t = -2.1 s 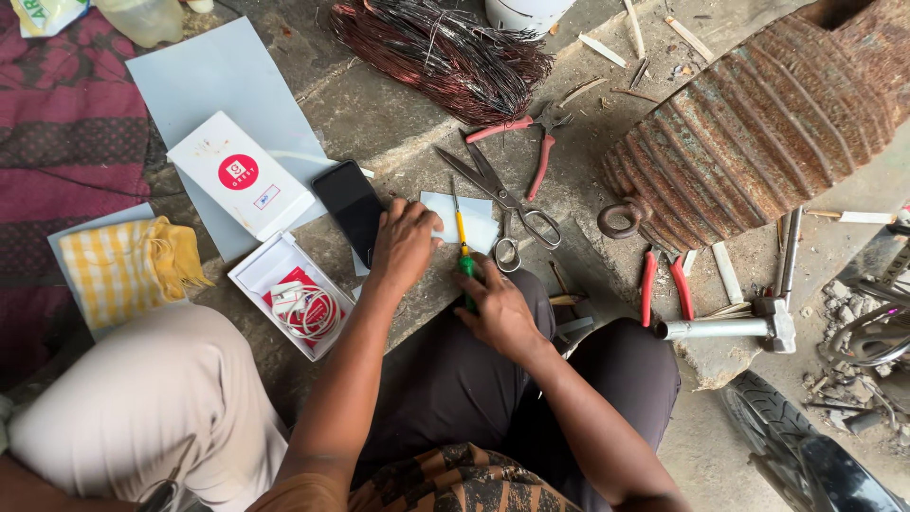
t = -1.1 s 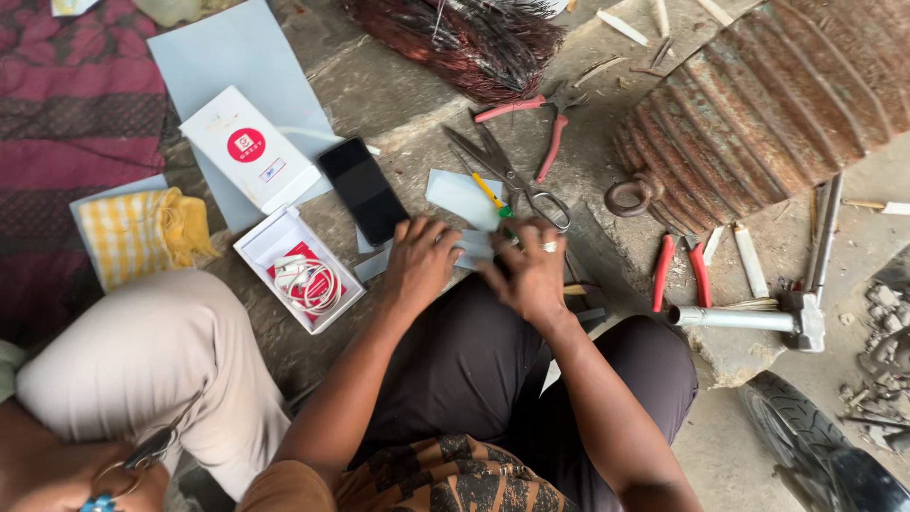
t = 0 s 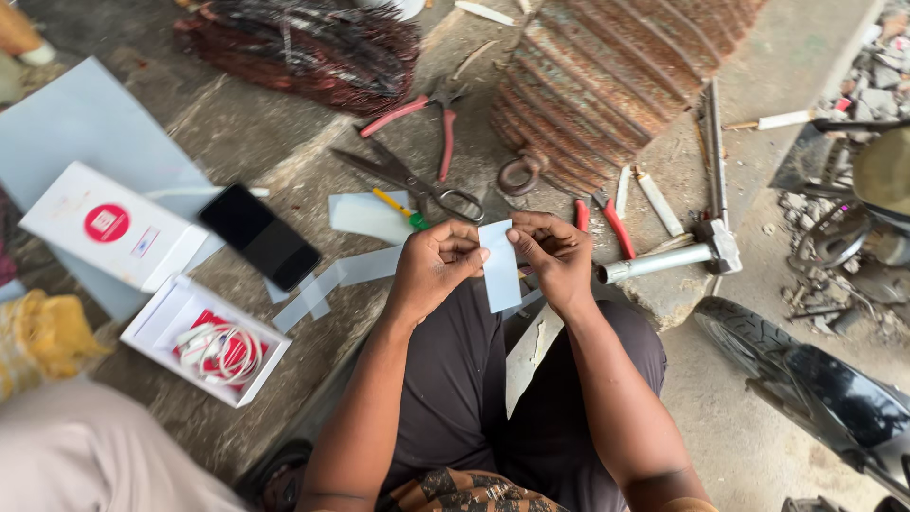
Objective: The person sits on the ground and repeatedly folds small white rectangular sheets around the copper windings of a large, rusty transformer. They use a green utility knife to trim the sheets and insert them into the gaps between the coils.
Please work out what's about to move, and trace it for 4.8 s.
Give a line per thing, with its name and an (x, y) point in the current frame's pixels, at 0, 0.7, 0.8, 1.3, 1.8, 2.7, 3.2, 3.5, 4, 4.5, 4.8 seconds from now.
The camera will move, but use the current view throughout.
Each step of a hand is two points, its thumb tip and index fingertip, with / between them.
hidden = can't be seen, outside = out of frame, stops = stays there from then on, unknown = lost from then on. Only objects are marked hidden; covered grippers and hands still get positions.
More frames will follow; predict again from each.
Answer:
small white rectangular insulation strip: (499, 266) (555, 273) (554, 274) (550, 268) (548, 271) (541, 263) (543, 269) (543, 265) stops
left hand: (486, 252)/(483, 238) (546, 230)/(551, 226) (547, 234)/(551, 227) (549, 236)/(549, 222) (546, 241)/(545, 226) (544, 235)/(541, 225) (541, 240)/(546, 233) stops
right hand: (513, 237)/(514, 218) (567, 238)/(567, 235) (564, 240)/(564, 237) (562, 242)/(562, 231) (557, 236)/(557, 229) (555, 245)/(554, 234) (551, 239)/(552, 236) (557, 237)/(557, 236) (552, 241)/(554, 235) (555, 238)/(556, 236) (556, 234)/(558, 233)

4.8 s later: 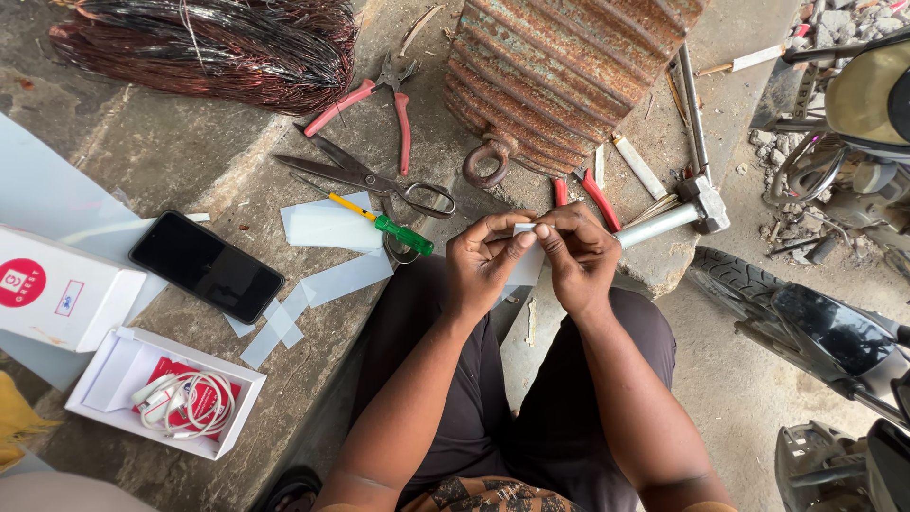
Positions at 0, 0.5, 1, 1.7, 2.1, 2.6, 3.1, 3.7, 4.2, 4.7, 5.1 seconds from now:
green-handled screwdriver with yellow shaft: (378, 220) (378, 220) (378, 220) (378, 220) (378, 220) (367, 240) (416, 261) (468, 306) (462, 308) stops
small white rectangular insulation strip: (526, 259) (522, 255) (517, 255) (396, 335) (329, 331) (291, 308) (317, 297) (326, 283) stops
left hand: (526, 239)/(528, 224) (516, 232)/(519, 228) (514, 233)/(517, 223) (386, 313)/(389, 304) (300, 346)/(305, 326) (337, 316)/(348, 296) (380, 352)/(363, 319) (378, 335)/(364, 305) (376, 333)/(360, 300) stops
right hand: (536, 228)/(538, 226) (533, 232)/(533, 227) (531, 229)/(532, 227) (403, 301)/(407, 297) (371, 337)/(348, 317) (373, 259)/(353, 230) (418, 282)/(402, 261) (443, 316)/(394, 301) (443, 320)/(392, 298) stops

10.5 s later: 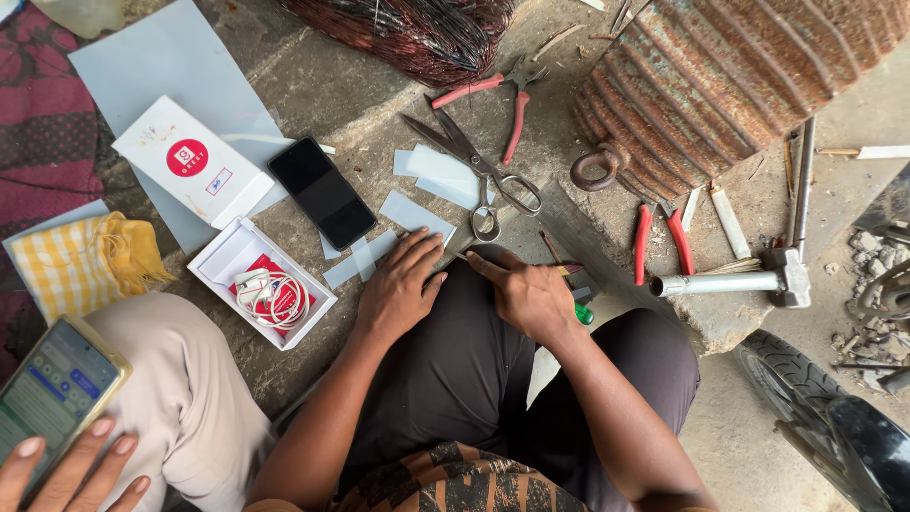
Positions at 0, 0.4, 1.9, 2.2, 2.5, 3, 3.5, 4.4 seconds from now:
green-handled screwdriver with yellow shaft: (522, 284) (498, 215) (485, 215) stops
small white rectangular insulation strip: (417, 218) (440, 231) (493, 299) stops
left hand: (445, 274)/(439, 247) (443, 272)/(444, 265) (480, 259)/(484, 248) (481, 263)/(482, 251) (486, 264)/(486, 251) (488, 262)/(486, 253) stops
right hand: (502, 282)/(468, 254) (502, 224)/(478, 191) (495, 262)/(491, 257) (494, 268)/(491, 259) (498, 260)/(494, 252) (499, 258)/(495, 253) (501, 268)/(498, 257) (502, 267)/(502, 261)

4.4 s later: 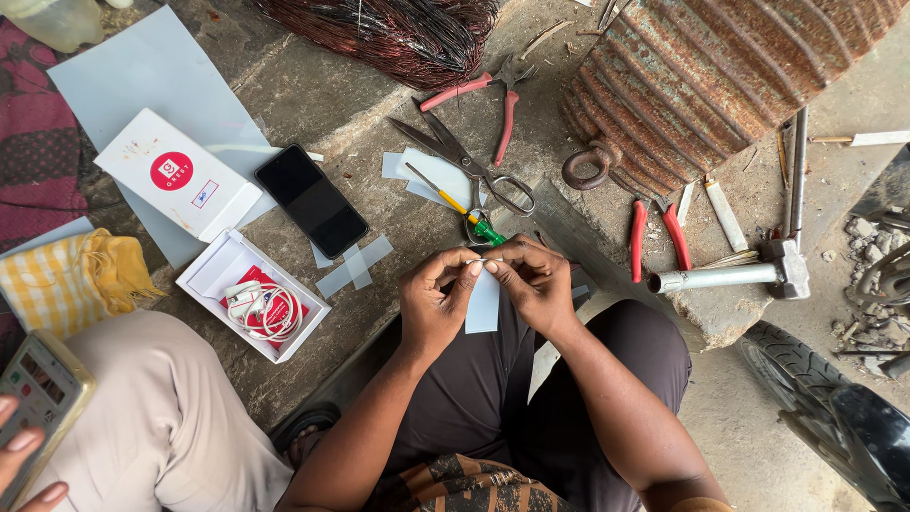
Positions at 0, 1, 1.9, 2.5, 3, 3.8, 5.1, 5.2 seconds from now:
green-handled screwdriver with yellow shaft: (468, 215) (468, 215) (468, 215) (468, 215) (468, 215) (468, 215) (524, 263) (521, 261)
small white rectangular insulation strip: (482, 297) (479, 288) (476, 285) (469, 288) (470, 281) (424, 271) (403, 216) (401, 215)
left hand: (479, 267)/(477, 257) (472, 268)/(475, 261) (473, 270)/(473, 260) (466, 268)/(468, 262) (470, 270)/(470, 261) (423, 260)/(423, 252) (438, 276)/(430, 239) (438, 276)/(430, 239)
right hand: (489, 266)/(489, 261) (485, 265)/(484, 257) (484, 268)/(485, 263) (479, 273)/(480, 268) (476, 273)/(479, 268) (466, 268)/(470, 263) (511, 267)/(475, 241) (509, 269)/(471, 240)

